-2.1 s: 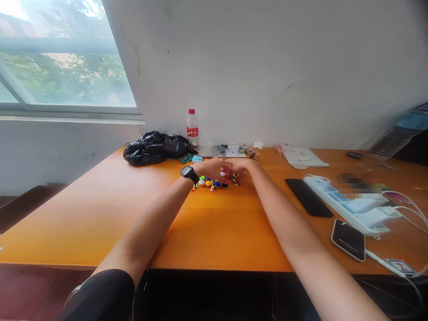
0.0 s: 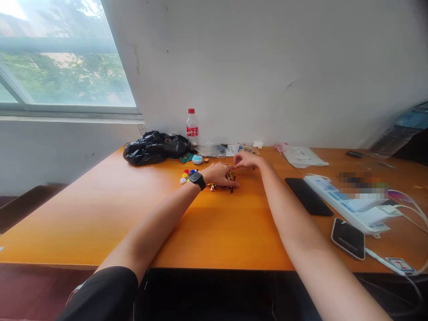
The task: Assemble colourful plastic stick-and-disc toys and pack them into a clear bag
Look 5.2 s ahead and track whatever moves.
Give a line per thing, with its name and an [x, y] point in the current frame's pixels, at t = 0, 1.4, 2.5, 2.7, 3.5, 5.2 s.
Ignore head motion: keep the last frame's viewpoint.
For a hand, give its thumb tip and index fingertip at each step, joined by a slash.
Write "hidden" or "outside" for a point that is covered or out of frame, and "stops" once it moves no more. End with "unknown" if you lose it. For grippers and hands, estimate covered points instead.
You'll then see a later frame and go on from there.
blue plastic stick: hidden hidden hidden hidden [237, 152] [241, 179]
blue plastic disc: hidden hidden hidden hidden [234, 155] [241, 179]
left hand: [239, 187]/[235, 171] [229, 164]/[229, 161] [231, 169]/[231, 167] [237, 171]/[236, 169] [232, 161]/[231, 146] [242, 164]/[240, 164]
right hand: [234, 169]/[236, 165] [234, 160]/[233, 154] [237, 155]/[236, 150] [237, 146]/[236, 145] [246, 146]/[245, 146] [256, 137]/[260, 132]

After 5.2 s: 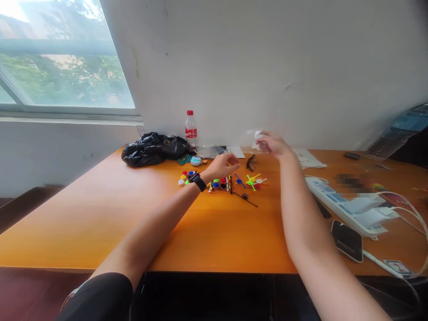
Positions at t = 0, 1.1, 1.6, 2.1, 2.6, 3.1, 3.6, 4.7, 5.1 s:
blue plastic stick: [239, 180] [240, 179] [248, 169] [248, 167] [249, 176] [249, 181] stops
black plastic stick: [245, 198] [245, 198] [245, 198] [245, 198] [245, 198] [246, 200] [251, 163] [248, 174] [250, 180]
blue plastic disc: [239, 181] [240, 179] [248, 167] [245, 165] [240, 171] [236, 177] [236, 177] hidden hidden
black plastic disc: [244, 196] [244, 196] [244, 196] [244, 196] [244, 196] [246, 197] [249, 162] [244, 177] [238, 181]
left hand: [240, 165]/[239, 165] [229, 162]/[229, 164] [242, 169]/[244, 164] [243, 175]/[245, 170] [239, 180]/[242, 177] [236, 170]/[241, 165] [250, 165]/[251, 163] [243, 187]/[245, 182] [241, 185]/[240, 182]
right hand: [254, 138]/[258, 134] [240, 187]/[241, 182] [244, 170]/[249, 168] [243, 170]/[245, 171] [250, 180]/[244, 175] [246, 200]/[246, 199] [249, 162]/[248, 165] [246, 176]/[245, 173] [260, 172]/[259, 174]

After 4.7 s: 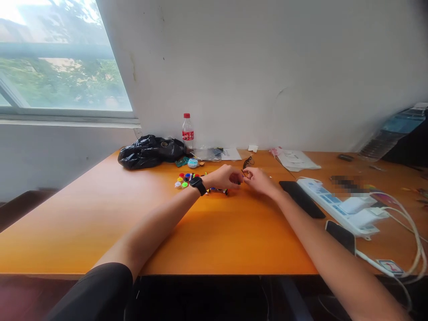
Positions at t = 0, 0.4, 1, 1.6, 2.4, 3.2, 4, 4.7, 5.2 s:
yellow plastic stick: hidden [252, 176] [249, 174] [244, 171] [242, 178] [244, 184] stops
green plastic stick: [255, 181] [255, 181] hidden hidden hidden [260, 179] [243, 166] [246, 167] [248, 179]
yellow plastic disc: hidden [251, 177] [250, 176] [243, 171] [236, 185] hidden [232, 187] stops
green plastic disc: hidden [256, 182] hidden hidden hidden [259, 180] [243, 166] [245, 166] [240, 179]
left hand: [239, 188]/[241, 184] [237, 187]/[236, 183] [234, 175]/[237, 172] [242, 178]/[244, 176] [239, 191]/[240, 187] [238, 190]/[236, 186] [247, 169]/[247, 162] [241, 178]/[242, 174] [236, 179]/[238, 178]
right hand: [242, 178]/[241, 174] [256, 174]/[255, 175] [251, 177]/[252, 181] [241, 173]/[242, 174] [241, 179]/[240, 177] [262, 174]/[258, 175] [243, 165]/[242, 164] [241, 172]/[243, 175] [248, 174]/[248, 175]

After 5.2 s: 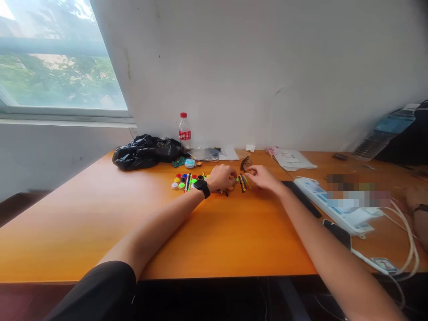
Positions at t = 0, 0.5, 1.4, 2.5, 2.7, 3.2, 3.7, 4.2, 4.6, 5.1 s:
red plastic stick: hidden [259, 184] [247, 165] [247, 169] [245, 172] [244, 184] hidden hidden hidden hidden
white plastic stick: hidden hidden hidden hidden hidden hidden [261, 179] [248, 164] [243, 166] [243, 166]
red plastic disc: hidden [258, 183] [247, 165] [249, 168] hidden hidden hidden hidden [234, 183] [234, 183]
white plastic disc: hidden hidden hidden hidden hidden hidden [263, 178] [248, 165] [243, 166] [241, 168]
left hand: [234, 179]/[236, 178] [233, 178]/[235, 175] [249, 174]/[249, 166] [242, 179]/[241, 175] [241, 180]/[241, 176] [238, 188]/[237, 186] [239, 181]/[242, 178] [245, 167]/[250, 163] [243, 170]/[245, 166] [239, 173]/[242, 169]
right hand: [245, 174]/[246, 174] [260, 190]/[258, 186] [244, 170]/[247, 168] [239, 176]/[246, 173] [240, 170]/[243, 167] [253, 173]/[249, 172] [263, 181]/[261, 181] [246, 160]/[244, 161] [241, 162]/[240, 163] [240, 170]/[240, 167]

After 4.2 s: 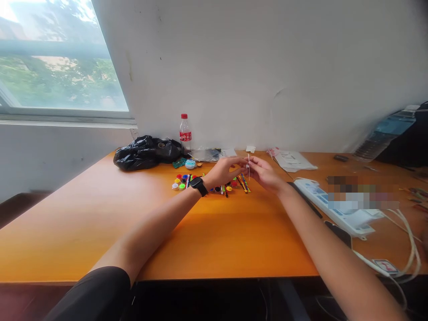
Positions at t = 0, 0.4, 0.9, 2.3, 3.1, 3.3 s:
white plastic stick: [249, 165] [244, 167] [243, 167] [243, 175] [248, 184] [248, 186]
white plastic disc: [248, 166] [243, 168] [242, 169] [235, 188] stops
left hand: [246, 169]/[251, 165] [244, 171]/[246, 168] [240, 174]/[243, 171] [240, 196]/[244, 193] [240, 188]/[242, 187] [240, 185]/[240, 184]
right hand: [246, 162]/[244, 162] [241, 163]/[241, 164] [240, 171]/[241, 168] [239, 168]/[240, 175] [242, 172]/[244, 179] [242, 177]/[244, 182]

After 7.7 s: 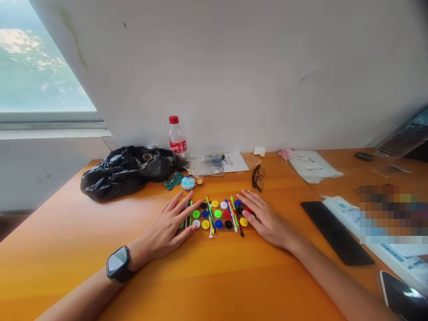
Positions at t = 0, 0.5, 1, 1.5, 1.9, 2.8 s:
left hand: [195, 227]/[202, 202] [192, 223]/[199, 198] [192, 220]/[193, 192] [198, 230]/[199, 202] [172, 194]/[179, 193] [175, 206]/[179, 201]
right hand: [244, 214]/[238, 197] [245, 215]/[240, 193] [243, 229]/[241, 196] [239, 228]/[236, 195] [241, 219]/[238, 191] [243, 214]/[240, 189]

